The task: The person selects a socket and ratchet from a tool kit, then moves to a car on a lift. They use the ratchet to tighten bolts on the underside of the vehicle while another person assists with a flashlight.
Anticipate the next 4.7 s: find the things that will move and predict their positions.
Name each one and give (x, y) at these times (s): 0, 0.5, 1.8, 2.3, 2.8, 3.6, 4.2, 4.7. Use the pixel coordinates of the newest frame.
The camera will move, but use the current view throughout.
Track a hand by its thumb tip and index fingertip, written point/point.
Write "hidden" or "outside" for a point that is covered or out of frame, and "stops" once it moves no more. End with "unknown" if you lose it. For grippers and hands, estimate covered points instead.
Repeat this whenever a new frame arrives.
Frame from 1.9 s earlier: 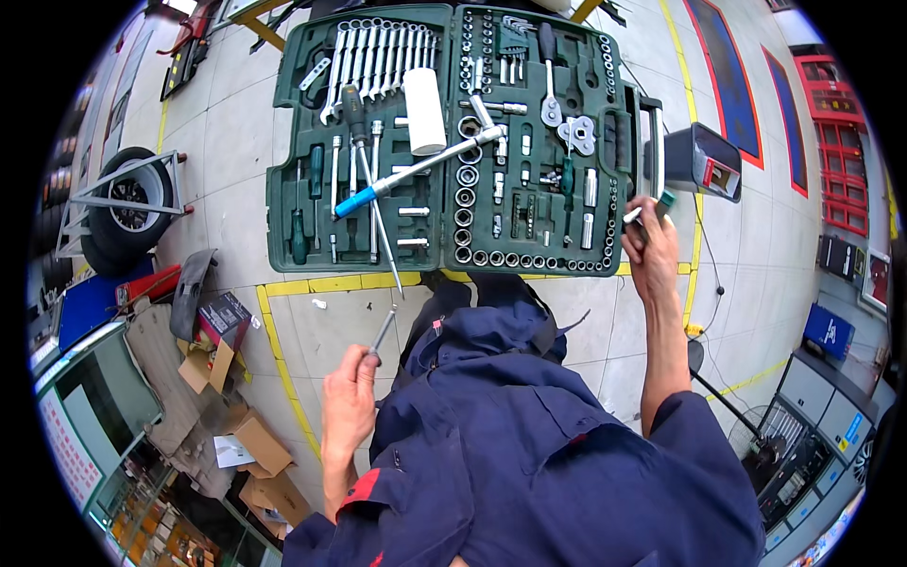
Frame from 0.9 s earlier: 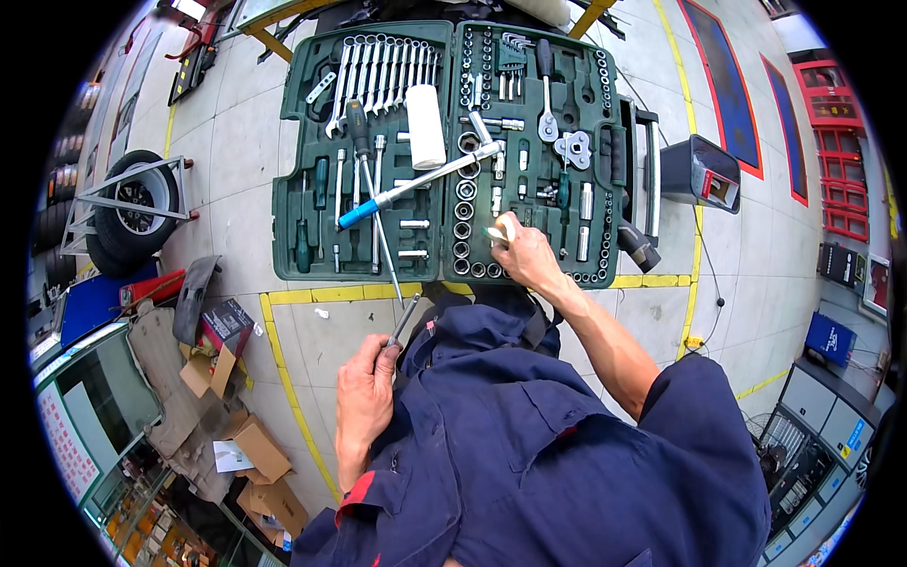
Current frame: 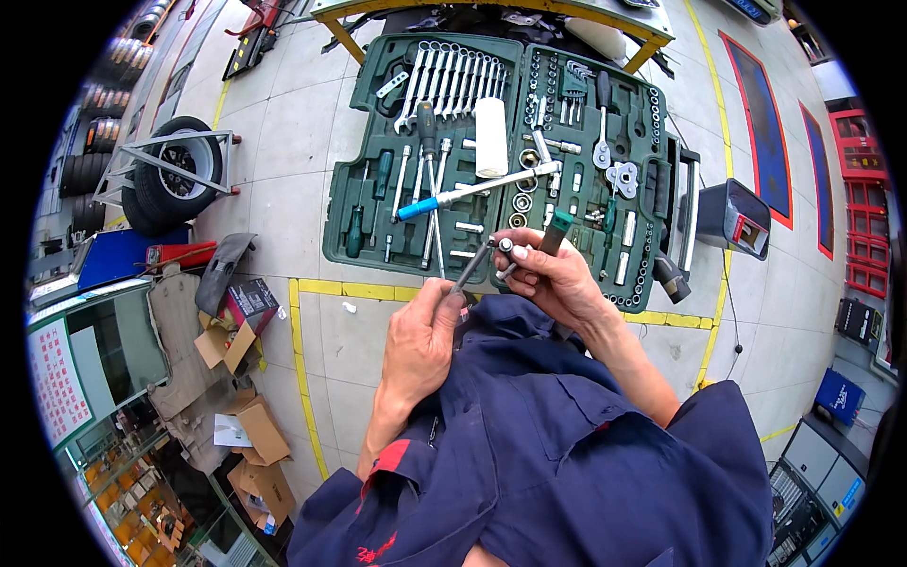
small ratchet wrench with extension bar: (465, 276) (471, 283) (472, 287) (438, 276) (360, 267) (507, 257) (544, 242) (439, 228)
green and black flashlight: (556, 234) (559, 219) (565, 219) (557, 227) (520, 261) (606, 303) (609, 303) (606, 293)
deep chrome socket: (512, 248) (505, 236) (492, 247) (426, 293) (310, 315) (537, 258) (504, 242) (477, 229)
small chrome socket adapter: (505, 271) hidden (517, 264) (498, 228) (494, 259) (593, 299) (596, 298) (592, 289)
left hand: (460, 294)/(455, 296) (462, 307)/(455, 305) (464, 309)/(458, 309) (468, 279)/(463, 262) (412, 266)/(415, 255) (515, 273)/(507, 266) (541, 245)/(542, 237) (447, 247)/(443, 239)
right hand: (516, 251)/(496, 233) (535, 213)/(507, 222) (532, 216)/(499, 217) (513, 221)/(489, 218) (484, 271)/(477, 269) (590, 301)/(585, 297) (593, 300)/(589, 296) (589, 292)/(585, 287)

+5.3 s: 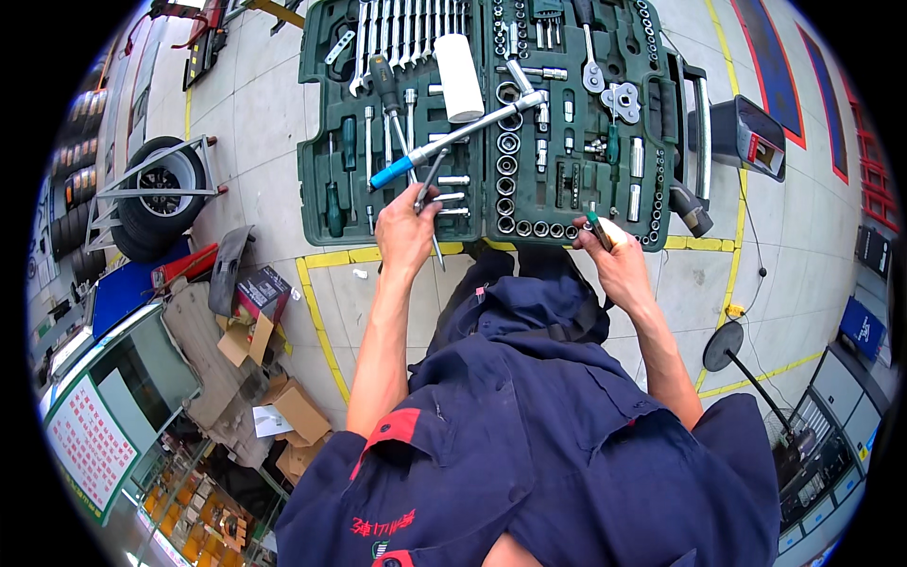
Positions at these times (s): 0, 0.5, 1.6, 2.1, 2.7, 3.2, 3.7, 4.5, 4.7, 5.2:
small ratchet wrench with extension bar: (425, 189) (425, 219) (461, 218) (444, 224) (463, 205) (454, 192) (435, 204) (437, 189) (439, 200) (451, 200)
green and black flashlight: (599, 231) (609, 245) (615, 264) (617, 265) (597, 251) (639, 269) (671, 235) (683, 238) (675, 235) (674, 234)
deep chrome socket: (449, 197) (452, 229) (454, 202) (461, 192) stops
small chrome socket adapter: (582, 227) (591, 238) (599, 258) hidden hidden hidden hidden hidden hidden hidden
left hand: (437, 202)/(431, 194) (436, 233)/(431, 225) (455, 224)/(459, 214) (432, 226)/(442, 218) (447, 210)/(446, 207) (464, 202)/(456, 187) (420, 203)/(427, 189) (436, 197)/(433, 188) (437, 205)/(436, 193) (450, 209)/(447, 200)
right hand: (581, 233)/(577, 226) (592, 244)/(587, 238) (598, 266)/(595, 256) (602, 263)/(598, 252) (579, 253)/(576, 243) (627, 266)/(625, 258) (659, 237)/(653, 228) (670, 235)/(665, 228) (662, 233)/(659, 226) (661, 232)/(658, 226)

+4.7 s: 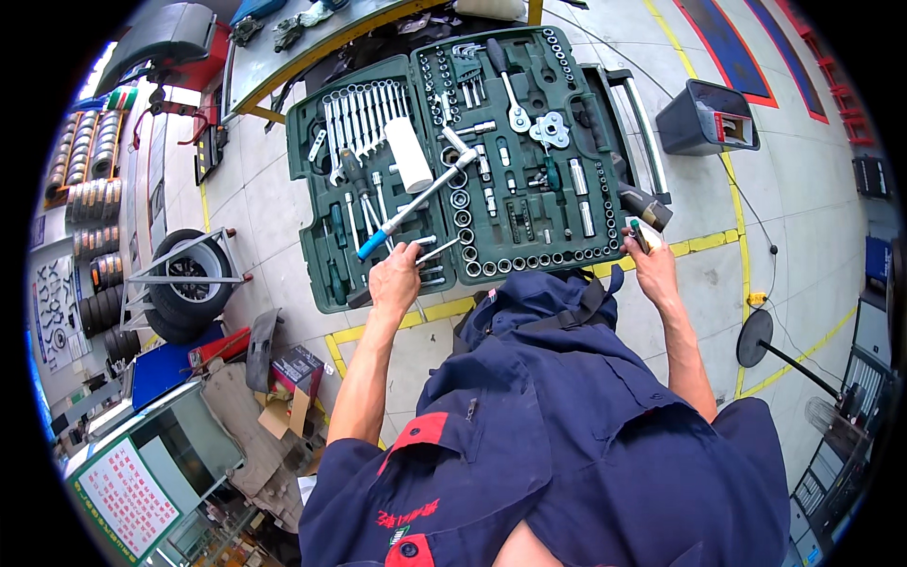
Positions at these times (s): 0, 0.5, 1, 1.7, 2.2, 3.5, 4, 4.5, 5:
small ratchet wrench with extension bar: (421, 259) (431, 257) (434, 259) (431, 260) (453, 264) (521, 142) (529, 39) (583, 9) outside
green and black flashlight: (641, 235) (637, 234) (624, 229) (645, 223) (727, 229) (701, 6) outside outside outside
left hand: (420, 265)/(417, 254) (432, 266)/(428, 258) (435, 262)/(435, 255) (435, 267)/(433, 259) (473, 260)/(467, 255) (530, 133)/(534, 141) (536, 28)/(545, 45) (579, 2)/(594, 10) outside
right hand: (626, 238)/(623, 232) (623, 237)/(621, 232) (612, 230)/(610, 226) (631, 229)/(636, 224) (711, 230)/(708, 227) (694, 3)/(692, 12) outside outside outside

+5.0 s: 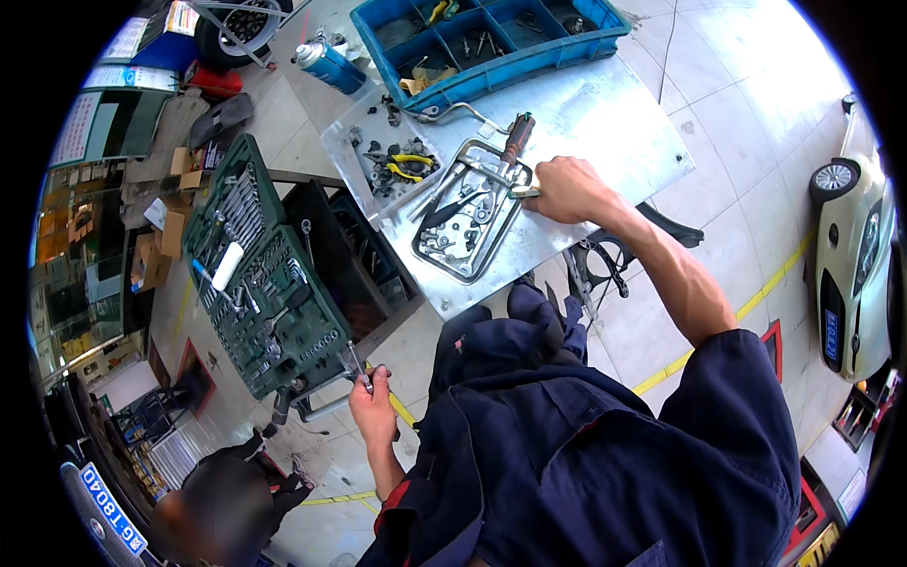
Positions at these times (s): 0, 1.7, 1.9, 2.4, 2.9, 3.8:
small ratchet wrench with extension bar: (361, 373) (363, 408) (370, 406) (352, 430) (342, 456) (332, 458)
green and black flashlight: (526, 191) (499, 201) (497, 219) (425, 284) (358, 364) (332, 381)
left hand: (381, 368)/(387, 378) (382, 403)/(380, 400) (385, 402)/(384, 398) (362, 423)/(363, 418) (348, 451)/(351, 446) (337, 448)/(337, 442)
right hand: (528, 201)/(554, 193) (485, 214)/(484, 222) (481, 235)/(477, 236) (419, 301)/(418, 296) (357, 378)/(360, 373) (333, 394)/(341, 391)

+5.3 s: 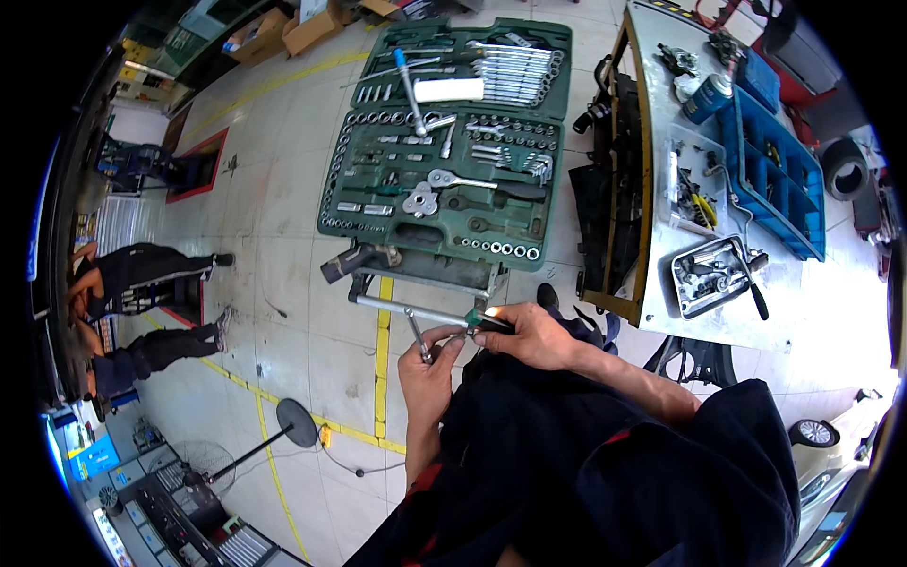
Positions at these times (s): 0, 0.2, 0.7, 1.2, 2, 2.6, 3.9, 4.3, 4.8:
small ratchet wrench with extension bar: (419, 340) (429, 339) (438, 340) (447, 338) (440, 334) (432, 327) (452, 335) (457, 314) (511, 276)
green and black flashlight: (489, 322) (486, 321) (490, 313) (486, 315) (497, 301) (491, 301) (497, 290) (536, 282) (552, 304)
small chrome socket adapter: (471, 333) (464, 333) (470, 328) (467, 332) (470, 326) (468, 320) (479, 300) (488, 276) (523, 239)
left hand: (458, 339)/(456, 331) (461, 339)/(458, 327) (468, 338)/(462, 324) (478, 338)/(470, 323) (470, 332)/(466, 317) (463, 327)/(460, 309) (471, 342)/(470, 349) (478, 330)/(475, 333) (527, 295)/(520, 301)
right hand: (479, 340)/(486, 338) (478, 337)/(484, 332) (480, 330)/(482, 316) (477, 331)/(482, 320) (484, 318)/(486, 310) (475, 322)/(491, 314) (474, 308)/(476, 300) (505, 299)/(499, 283) (543, 316)/(544, 295)

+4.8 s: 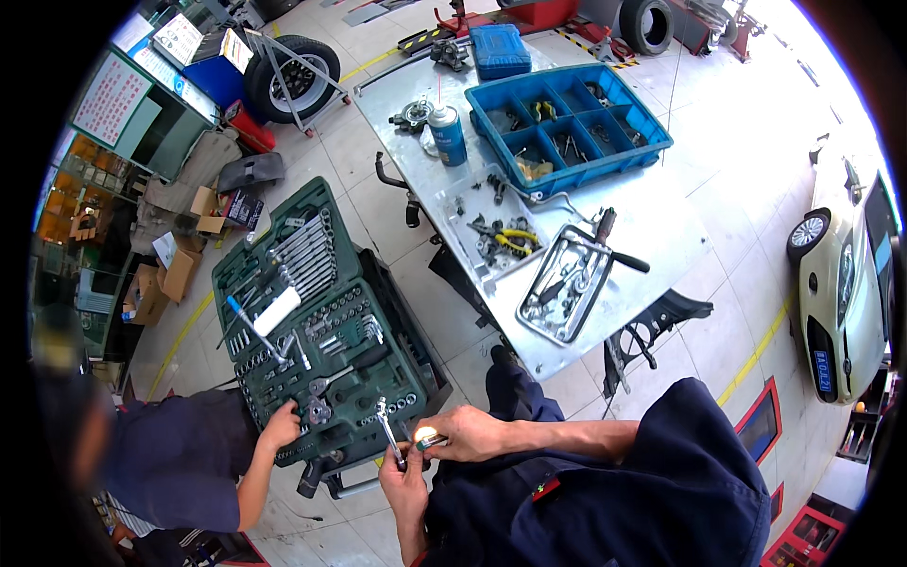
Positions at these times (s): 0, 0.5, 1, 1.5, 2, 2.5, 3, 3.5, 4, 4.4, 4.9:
small ratchet wrench with extension bar: (393, 439) (419, 418) (418, 387) (424, 373) (435, 385) (433, 423) (402, 512) (387, 553) (375, 546) (348, 501) (342, 494)
green and black flashlight: (431, 441) (447, 357) (440, 345) (448, 341) (456, 352) (458, 381) (439, 437) (397, 496) (377, 462) (352, 402) (343, 405)
small chrome socket adapter: (381, 408) (421, 383) hidden hidden hidden (443, 410) (420, 464) (389, 516) hidden hidden hidden
left hand: (411, 445)/(414, 448) (420, 431)/(429, 435) (429, 374)/(434, 384) (429, 363)/(438, 372) (434, 378)/(442, 382) (440, 414)/(440, 413) (418, 469)/(417, 463) (392, 521)/(390, 512) (372, 517)/(372, 508) (345, 498)/(351, 493) (341, 489)/(346, 485)
right hand: (429, 454)/(420, 439) (430, 367)/(427, 371) (437, 354)/(427, 348) (446, 349)/(440, 340) (446, 365)/(441, 364) (446, 399)/(446, 395) (425, 459)/(422, 453) (388, 511)/(389, 506) (365, 476)/(383, 475) (349, 415)/(362, 416) (337, 416)/(349, 417)

